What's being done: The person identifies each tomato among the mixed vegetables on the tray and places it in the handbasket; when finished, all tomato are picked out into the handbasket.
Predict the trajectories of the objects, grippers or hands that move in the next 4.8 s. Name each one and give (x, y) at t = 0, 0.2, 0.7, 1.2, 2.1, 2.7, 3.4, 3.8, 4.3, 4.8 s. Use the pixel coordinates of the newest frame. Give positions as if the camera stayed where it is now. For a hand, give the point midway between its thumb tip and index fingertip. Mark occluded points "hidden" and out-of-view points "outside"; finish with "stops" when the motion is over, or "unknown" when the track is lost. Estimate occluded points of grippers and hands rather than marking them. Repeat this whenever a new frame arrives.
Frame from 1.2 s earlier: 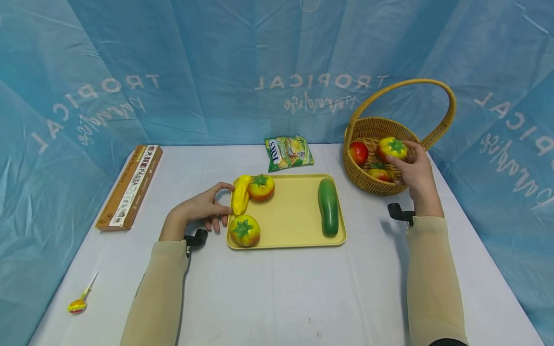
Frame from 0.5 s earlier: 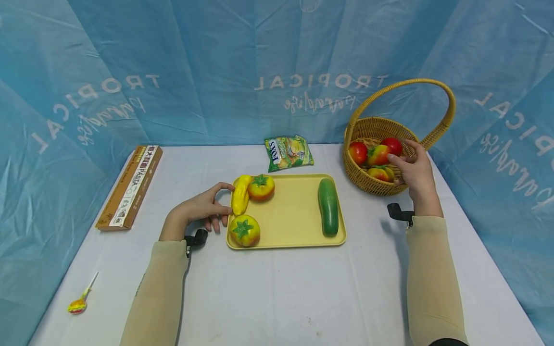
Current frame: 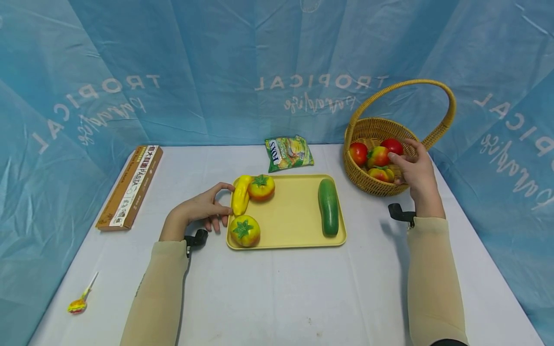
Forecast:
yellow-red tomato: (261, 187) (261, 187) (261, 187) (261, 187) (261, 187) (261, 187) (261, 188) (261, 188) (262, 187) (264, 176)
right hand: (389, 144) (387, 140) (348, 138) (287, 149) (262, 170) (258, 176) (257, 180) (256, 180) (256, 179) (259, 170)

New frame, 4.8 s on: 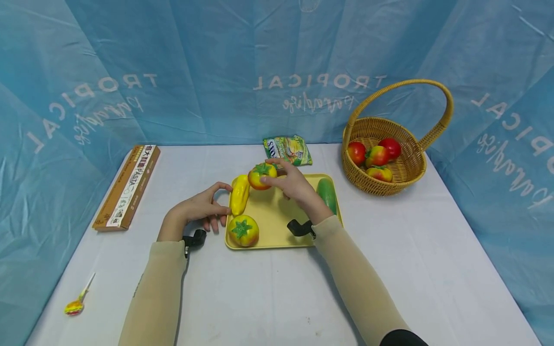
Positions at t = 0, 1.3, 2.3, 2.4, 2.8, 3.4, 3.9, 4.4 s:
yellow-red tomato: (262, 176) (351, 144) (398, 150) (401, 151) (408, 153) (400, 169) stops
right hand: (258, 170) (349, 138) (397, 145) (398, 145) (405, 147) (407, 146) (400, 137) (360, 130)

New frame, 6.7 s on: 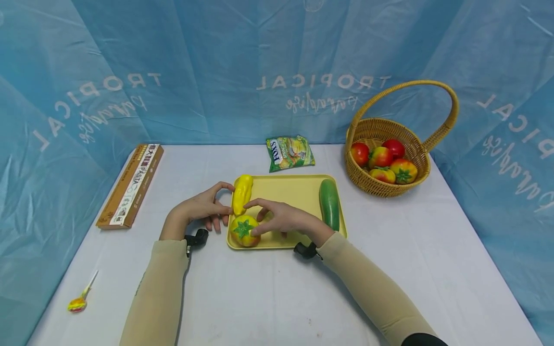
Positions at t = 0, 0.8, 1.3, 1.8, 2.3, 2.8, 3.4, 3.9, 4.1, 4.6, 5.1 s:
yellow-red tomato: (246, 231) (246, 230) (246, 231) (251, 218) (284, 178) (335, 151) (374, 143) (379, 148) (379, 149) (366, 159) (366, 159)
right hand: (242, 220) (239, 226) (238, 227) (243, 215) (280, 174) (331, 147) (370, 140) (375, 142) stops

